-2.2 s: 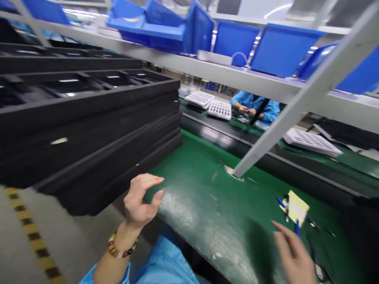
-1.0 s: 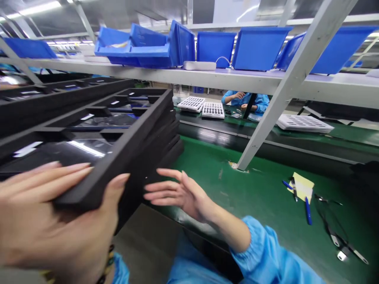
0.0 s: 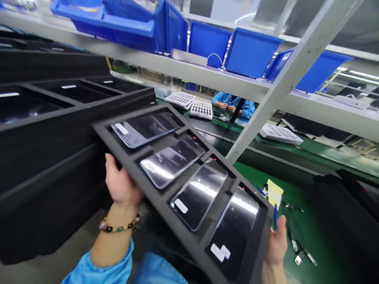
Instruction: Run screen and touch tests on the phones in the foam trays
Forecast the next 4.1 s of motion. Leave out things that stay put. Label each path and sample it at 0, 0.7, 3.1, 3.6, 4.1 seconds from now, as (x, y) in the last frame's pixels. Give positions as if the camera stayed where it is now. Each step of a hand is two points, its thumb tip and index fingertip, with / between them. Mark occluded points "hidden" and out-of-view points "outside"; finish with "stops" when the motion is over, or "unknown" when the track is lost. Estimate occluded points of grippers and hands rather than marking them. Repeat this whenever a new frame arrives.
black foam tray of dark-screen phones: (187, 181) (210, 209) (218, 205) stops
smartphone with white label: (144, 129) (171, 196) hidden hidden hidden
smartphone with white label: (200, 193) (223, 211) (223, 211) (223, 211) hidden
right hand: (283, 210)/(248, 197) (251, 200)/(255, 197) outside outside unknown

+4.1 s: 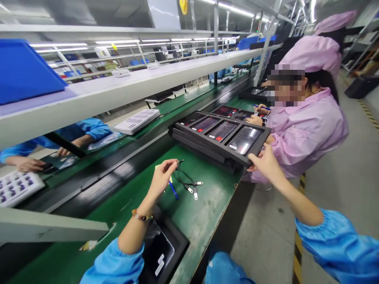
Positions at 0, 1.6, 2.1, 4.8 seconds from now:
blue stylus pen: (174, 189) (174, 189) (174, 189) outside

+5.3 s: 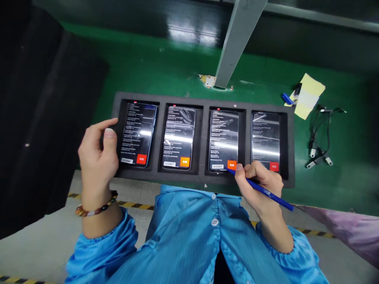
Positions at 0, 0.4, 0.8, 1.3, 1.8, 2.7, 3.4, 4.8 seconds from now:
black foam tray of phones with test screens: (203, 142) (203, 142) (203, 142) (203, 142) (203, 142) (203, 142) (203, 142) (231, 143)
blue stylus pen: (262, 190) (262, 189) (222, 189) (220, 186) (220, 187) (178, 180) (179, 179) hidden
right hand: (239, 166)/(254, 186) (240, 168)/(254, 187) (196, 169)/(210, 186) (192, 167)/(204, 183) (193, 166)/(204, 183) (140, 170)/(149, 183) (142, 169)/(149, 182) outside/(325, 149)

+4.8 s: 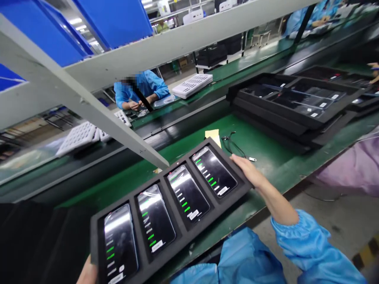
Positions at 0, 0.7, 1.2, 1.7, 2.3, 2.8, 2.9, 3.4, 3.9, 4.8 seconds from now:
black foam tray of dark-screen phones: hidden (181, 212) (181, 212) (181, 212) (181, 212) (181, 212) (181, 212) (177, 210) (173, 213) (173, 211)
black foam tray of phones with test screens: (172, 205) (207, 159) (253, 151) (261, 145) (258, 146) (259, 146) (249, 146) stops
blue stylus pen: hidden hidden (211, 158) (211, 158) (211, 158) (211, 158) (211, 158) (211, 158) (210, 152) (206, 138)
bunch of short black USB cables: (234, 147) (234, 147) (234, 147) (234, 147) (221, 160) stops

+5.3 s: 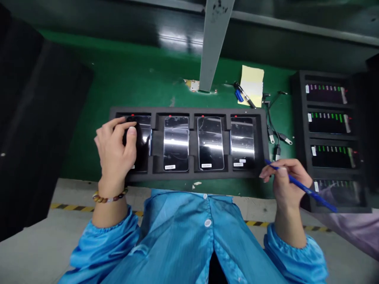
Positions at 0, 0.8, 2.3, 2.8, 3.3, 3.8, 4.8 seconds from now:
blue stylus pen: (301, 186) (243, 182) (201, 181) (198, 181) (198, 181) (152, 182) (148, 181)
left hand: (134, 130)/(137, 124) (133, 130)/(137, 124) (124, 141)/(123, 132) (120, 140)/(122, 130) (120, 139)/(121, 130) (115, 140)/(119, 132) (113, 140)/(118, 132)
right hand: (277, 169)/(275, 167) (223, 165)/(236, 179) (181, 169)/(193, 181) (184, 167)/(195, 181) (185, 167)/(197, 181) (136, 173)/(147, 182) (138, 170)/(148, 180)

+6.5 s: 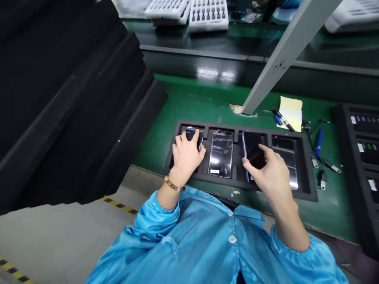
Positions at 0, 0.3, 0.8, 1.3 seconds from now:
smartphone with white label: (192, 146) (192, 146) (191, 159) (193, 153)
smartphone with white label: (253, 154) (254, 156) (252, 166) (252, 166)
left hand: (202, 146)/(198, 130) (200, 142)/(196, 127) (196, 154)/(193, 136) (195, 154)/(196, 139)
right hand: (245, 159)/(260, 145) (246, 161)/(266, 141) (215, 159)/(225, 142) (210, 159)/(222, 141)

